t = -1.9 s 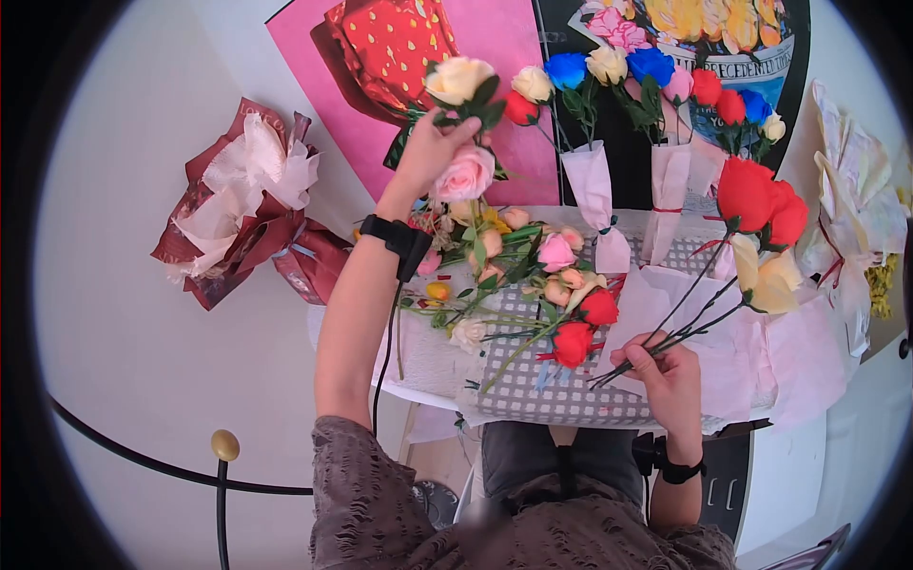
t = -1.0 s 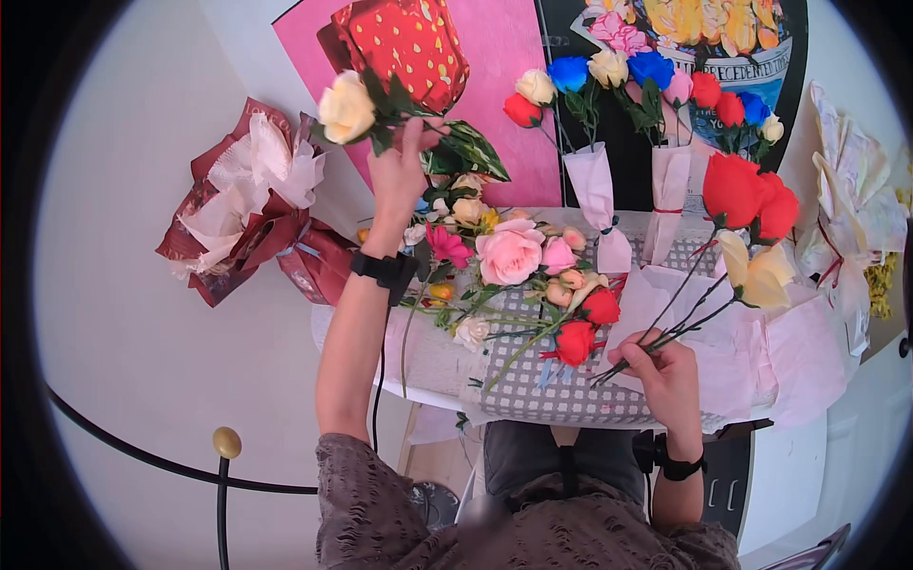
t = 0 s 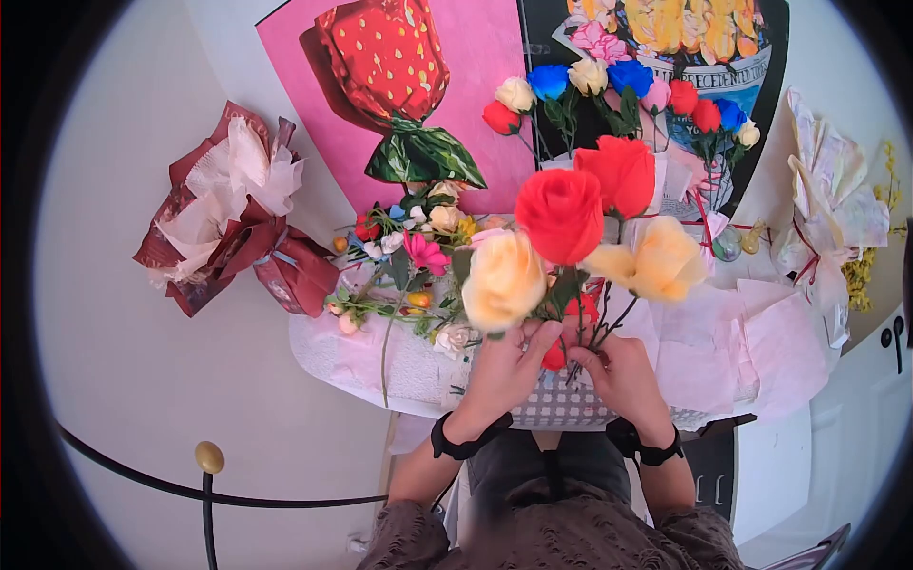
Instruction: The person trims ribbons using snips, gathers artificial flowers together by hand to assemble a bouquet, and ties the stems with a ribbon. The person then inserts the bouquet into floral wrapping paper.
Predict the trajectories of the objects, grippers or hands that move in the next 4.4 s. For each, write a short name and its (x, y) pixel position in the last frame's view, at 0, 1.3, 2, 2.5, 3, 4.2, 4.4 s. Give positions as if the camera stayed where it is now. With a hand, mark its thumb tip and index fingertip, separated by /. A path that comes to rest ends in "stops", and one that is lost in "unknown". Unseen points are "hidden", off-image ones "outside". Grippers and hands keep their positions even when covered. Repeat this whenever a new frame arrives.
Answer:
bouquet of red and cream roses: (599, 239) (613, 257) (555, 215) (561, 223) (576, 227) (610, 262) (585, 292)
cream rose with leaves: (504, 281) (522, 263) (515, 228) (510, 202) (556, 181) (560, 208) (529, 228)
left hand: (556, 329)/(559, 331) (573, 331)/(566, 318) (542, 303)/(556, 291) (547, 317)/(547, 303) (557, 332)/(548, 326) (583, 366)/(580, 351) (589, 369)/(587, 347)
right hand: (574, 356)/(575, 346) (580, 352)/(581, 347) (578, 348)/(573, 328) (565, 364)/(559, 358) (581, 343)/(579, 334) (583, 361)/(570, 342) (598, 378)/(583, 334)

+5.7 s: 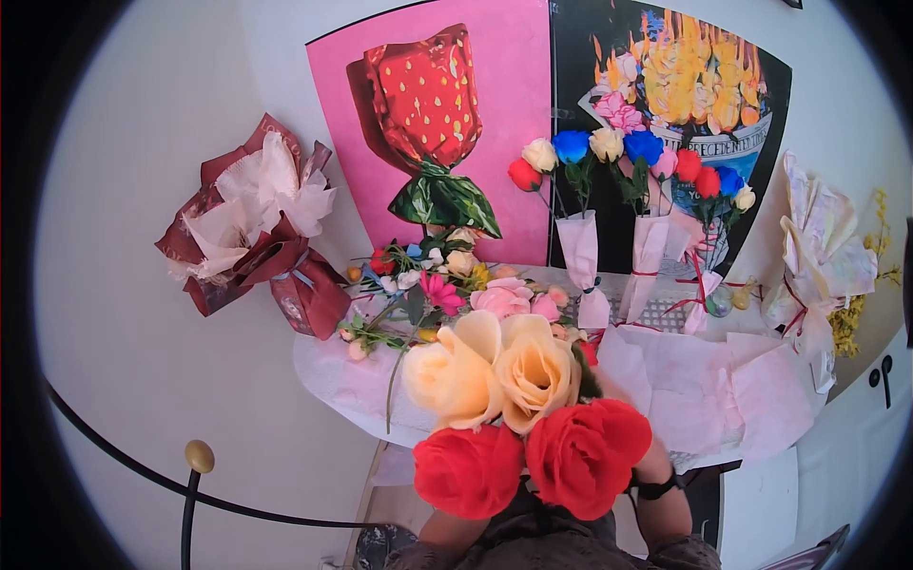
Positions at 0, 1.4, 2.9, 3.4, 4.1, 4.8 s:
bouquet of red and cream roses: (528, 416) (582, 386) (471, 245) (533, 263) (626, 262) (657, 267)
cream rose with leaves: (538, 370) (646, 363) hidden hidden hidden hidden
magenta daisy stem: (441, 294) (441, 294) (441, 294) (441, 294) (441, 291) (496, 257)
left hand: (560, 415)/(572, 397) (599, 385)/(619, 373) (543, 287)/(534, 335) (570, 312)/(554, 364) (396, 384)/(391, 373) (434, 342)/(427, 338)
right hand: (583, 422)/(575, 380) (690, 411)/(697, 329) (581, 371)/(559, 382) (578, 374)/(568, 397) (629, 367)/(620, 389) (652, 374)/(641, 395)

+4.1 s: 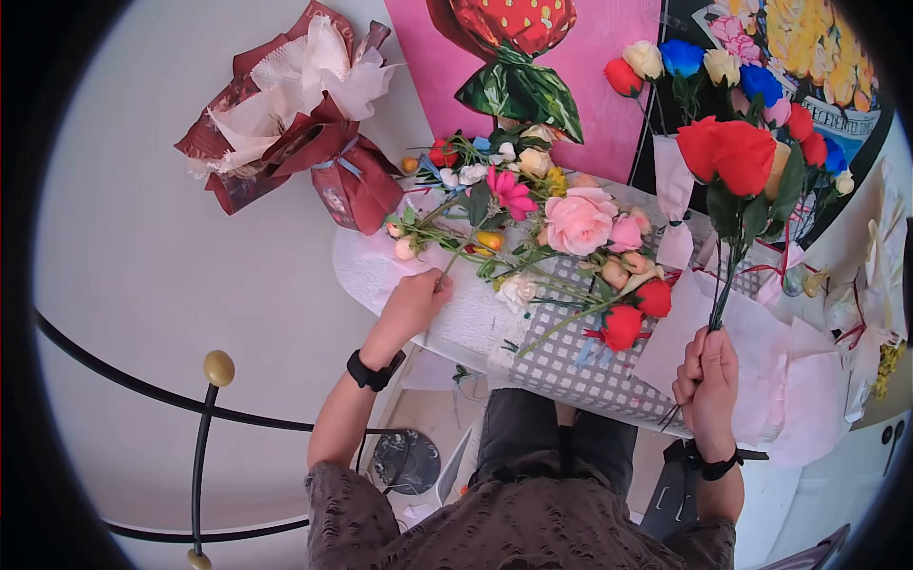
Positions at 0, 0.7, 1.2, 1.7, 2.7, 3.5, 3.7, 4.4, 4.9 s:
bouquet of red and cream roses: (739, 207) (767, 224) (754, 218) (752, 216) (735, 211) (739, 235) (712, 247) (645, 353) (651, 314)
cream rose with leaves: (538, 137) (538, 137) (539, 136) (537, 100) (668, 214) (718, 300) (721, 315) (583, 418) (590, 385)
magenta daisy stem: (511, 192) (584, 162) (574, 172) stops
left hand: (444, 293)/(440, 279) (496, 250)/(488, 244) (509, 156)/(514, 153) (522, 120)/(516, 109) (689, 278)/(700, 248) (710, 322)/(720, 294) (706, 342)/(713, 304) (605, 357)/(617, 353) (627, 331)/(630, 333)
right hand: (716, 331)/(700, 353) (735, 346)/(717, 365) (724, 345)/(705, 366) (722, 339)/(704, 360) (700, 332)/(675, 344) (691, 350)/(669, 330) (670, 351)/(672, 325) (653, 367)/(660, 330) (649, 388)/(651, 352)

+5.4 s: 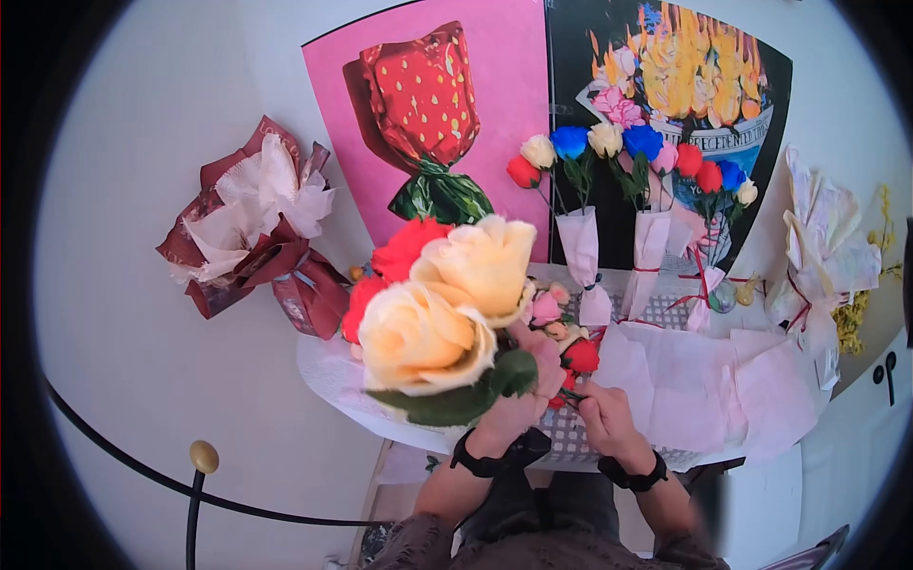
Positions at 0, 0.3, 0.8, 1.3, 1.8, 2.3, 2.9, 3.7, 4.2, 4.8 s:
bouquet of red and cream roses: (449, 321) (453, 316) (549, 242) (723, 260) (752, 278) (755, 281) (710, 263) (624, 252) (651, 260) (632, 266)
cream rose with leaves: (462, 247) (462, 247) (462, 247) (462, 247) (462, 247) (466, 246) (432, 150) (595, 328) (470, 233) (453, 260)
left hand: (550, 352)/(529, 363) (550, 328)/(526, 343) (595, 350)/(576, 300) (596, 424)/(586, 415) (449, 245)/(446, 241) (443, 257)/(442, 236) (450, 193)/(453, 194) (576, 361)/(569, 338) (463, 255)/(465, 258) (445, 339)/(436, 315)
right hand: (575, 403)/(573, 400) (565, 406)/(564, 393) (579, 379)/(564, 383) (659, 360)/(630, 384) (697, 366)/(668, 385) (698, 368)/(672, 387) (660, 362)/(639, 384) (602, 364)/(580, 384) (623, 361)/(602, 384) (612, 365)/(595, 388)

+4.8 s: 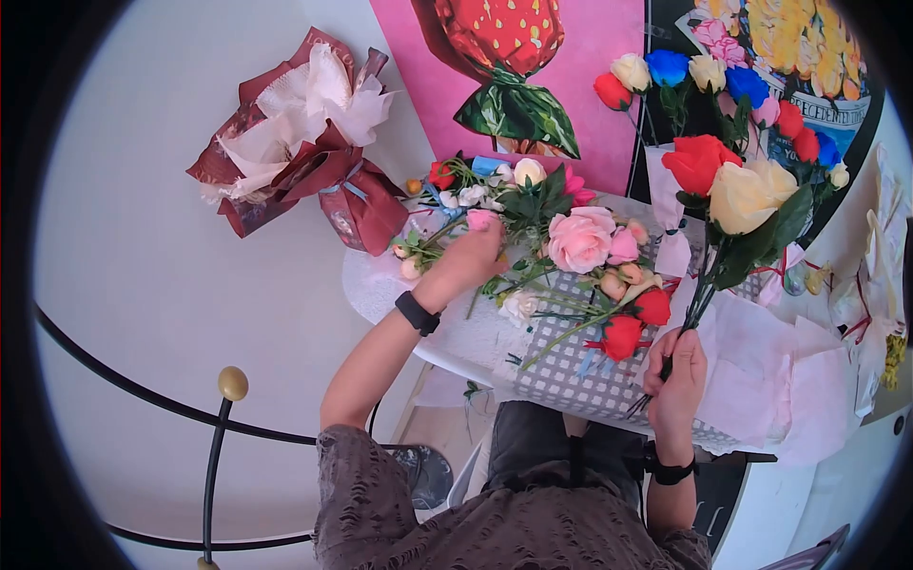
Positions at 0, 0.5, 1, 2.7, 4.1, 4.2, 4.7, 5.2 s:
bouquet of red and cream roses: (732, 221) (747, 222) (754, 225) (754, 241) (708, 219) (729, 247) (672, 331) (647, 328)
large pink rose: (581, 239) (581, 239) (581, 239) (591, 245) (600, 270) (600, 311) (554, 385) (539, 384)
sprig of small white flowers: (475, 192) (474, 190) (485, 145) (486, 159) stops
left hand: (507, 266)/(500, 238) (471, 183)/(477, 180) (463, 160)/(467, 144) (559, 230)/(576, 219) (644, 342)/(652, 336) (650, 354)/(660, 336) (573, 377)/(579, 360) (506, 426)/(503, 412)
right hand: (693, 330)/(669, 352) (700, 330)/(676, 352) (710, 330)/(686, 353) (707, 344)/(682, 366) (669, 336)/(642, 347) (670, 345)/(646, 354) (618, 389)/(640, 344) (607, 397)/(626, 352)

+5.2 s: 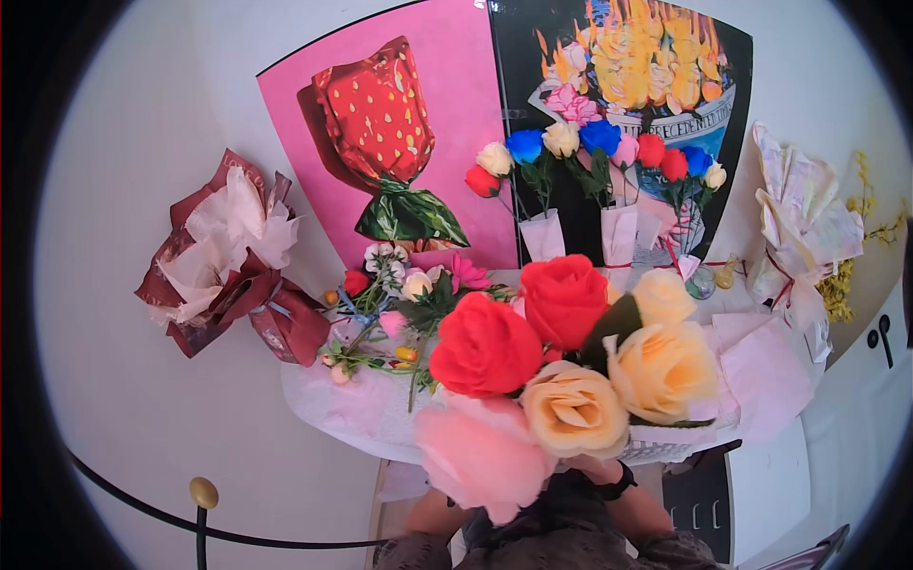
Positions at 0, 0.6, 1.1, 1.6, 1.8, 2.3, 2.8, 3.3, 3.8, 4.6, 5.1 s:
bouquet of red and cream roses: (568, 378) (565, 398) (560, 373) (505, 283) (503, 272) (508, 267) (649, 251) (673, 272) (667, 259) (640, 264) (617, 266)
cream rose with leaves: (417, 286) (417, 286) (417, 286) (417, 286) (417, 286) (417, 286) (417, 286) (417, 286) (417, 286) (421, 253) (380, 242)
large pink rose: (482, 453) (504, 480) (524, 444) (452, 305) (451, 275) (457, 266) (646, 220) (678, 234) (661, 232) (638, 244) (608, 256)
left hand: (470, 499)/(463, 488) (475, 522)/(469, 511) (532, 434)/(530, 420) (559, 320)/(549, 344) (558, 302)/(542, 330) (566, 296)/(550, 320) (551, 419)/(567, 403) (530, 397)/(561, 388) (536, 397)/(548, 393) (430, 333)/(427, 325) (410, 338)/(410, 330)
right hand: (532, 446)/(535, 404) (556, 443)/(553, 415) (540, 438)/(535, 409) (554, 405)/(535, 421) (554, 392)/(536, 418) (556, 398)/(542, 416) (618, 362)/(600, 394) (606, 376)/(578, 397) (623, 364)/(598, 395) (609, 364)/(597, 401) (594, 368)/(585, 403)

